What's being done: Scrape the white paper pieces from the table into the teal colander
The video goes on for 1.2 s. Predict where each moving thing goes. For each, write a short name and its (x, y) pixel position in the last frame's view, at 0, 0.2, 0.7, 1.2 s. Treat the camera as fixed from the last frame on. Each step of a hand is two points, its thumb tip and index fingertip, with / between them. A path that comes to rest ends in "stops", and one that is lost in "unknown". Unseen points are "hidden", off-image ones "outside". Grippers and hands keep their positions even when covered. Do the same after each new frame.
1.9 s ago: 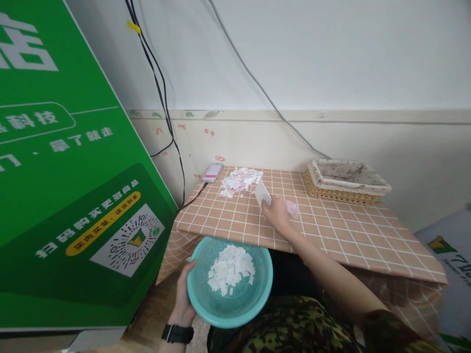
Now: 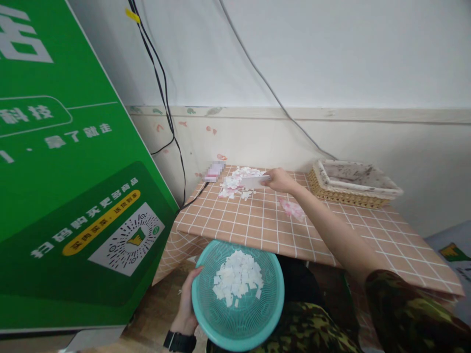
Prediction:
teal plastic colander: (238, 294) (240, 295) (254, 299) (262, 292)
left hand: (206, 269)/(208, 269) (208, 269)/(211, 270) (221, 274)/(225, 276) (230, 264)/(235, 268)

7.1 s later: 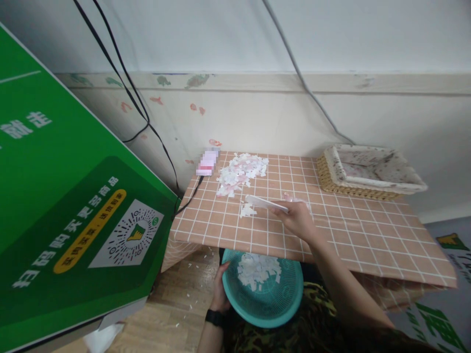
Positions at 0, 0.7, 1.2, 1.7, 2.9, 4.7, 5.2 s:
teal plastic colander: (262, 283) (253, 288) (249, 294) (248, 297) (240, 296) hidden (240, 297)
flat white scraper card: (266, 204) (264, 215) (264, 231) (261, 220) (260, 231) (258, 217) (248, 225)
small clump of white paper scraps: (248, 210) (246, 216) (245, 221) (244, 221) (243, 232) (243, 224) hidden
left hand: (229, 261)/(234, 262) (218, 270)/(224, 268) (213, 267)/(219, 267) (212, 269)/(218, 269) (203, 268)/(210, 268) unknown
right hand: (274, 208)/(268, 206) (270, 220)/(262, 218) (273, 231)/(262, 228) (268, 222)/(262, 221) (270, 237)/(261, 230) (266, 222)/(259, 218) (256, 231)/(253, 234)

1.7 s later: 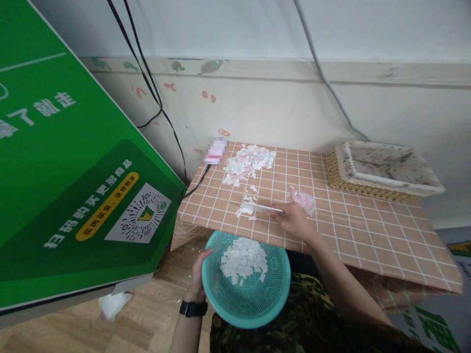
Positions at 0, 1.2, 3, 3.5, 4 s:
flat white scraper card: (263, 208) (262, 218) (261, 205) (250, 211) (240, 199)
right hand: (270, 210)/(265, 209) (271, 225)/(262, 218) (269, 210)/(262, 207) (258, 217)/(255, 220) (250, 204)/(245, 203)

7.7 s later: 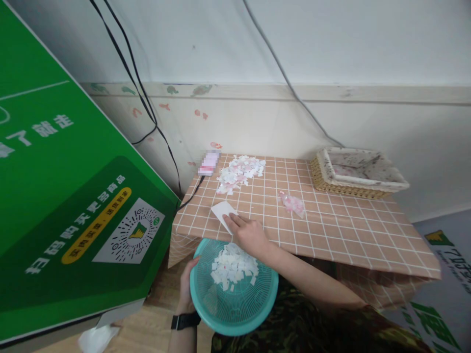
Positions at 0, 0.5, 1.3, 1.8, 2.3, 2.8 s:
flat white scraper card: (225, 215) (283, 208) (296, 214) (264, 211) (292, 222) (294, 219)
right hand: (236, 230)/(225, 216) (287, 217)/(281, 205) (302, 225)/(297, 214) (270, 219)/(263, 207) (296, 235)/(292, 222) (296, 230)/(293, 216)

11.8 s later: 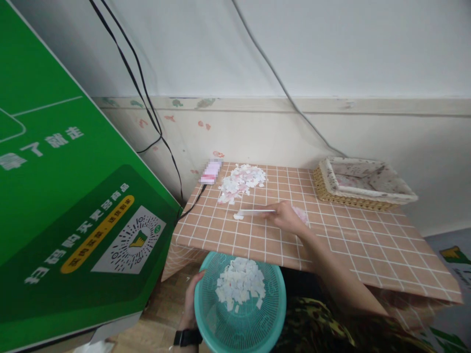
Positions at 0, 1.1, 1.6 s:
flat white scraper card: (256, 212) (248, 229) (253, 236)
small clump of white paper scraps: (238, 216) (235, 238) (234, 239)
right hand: (265, 213)/(259, 214) (256, 235)/(250, 231) (260, 241)/(259, 245)

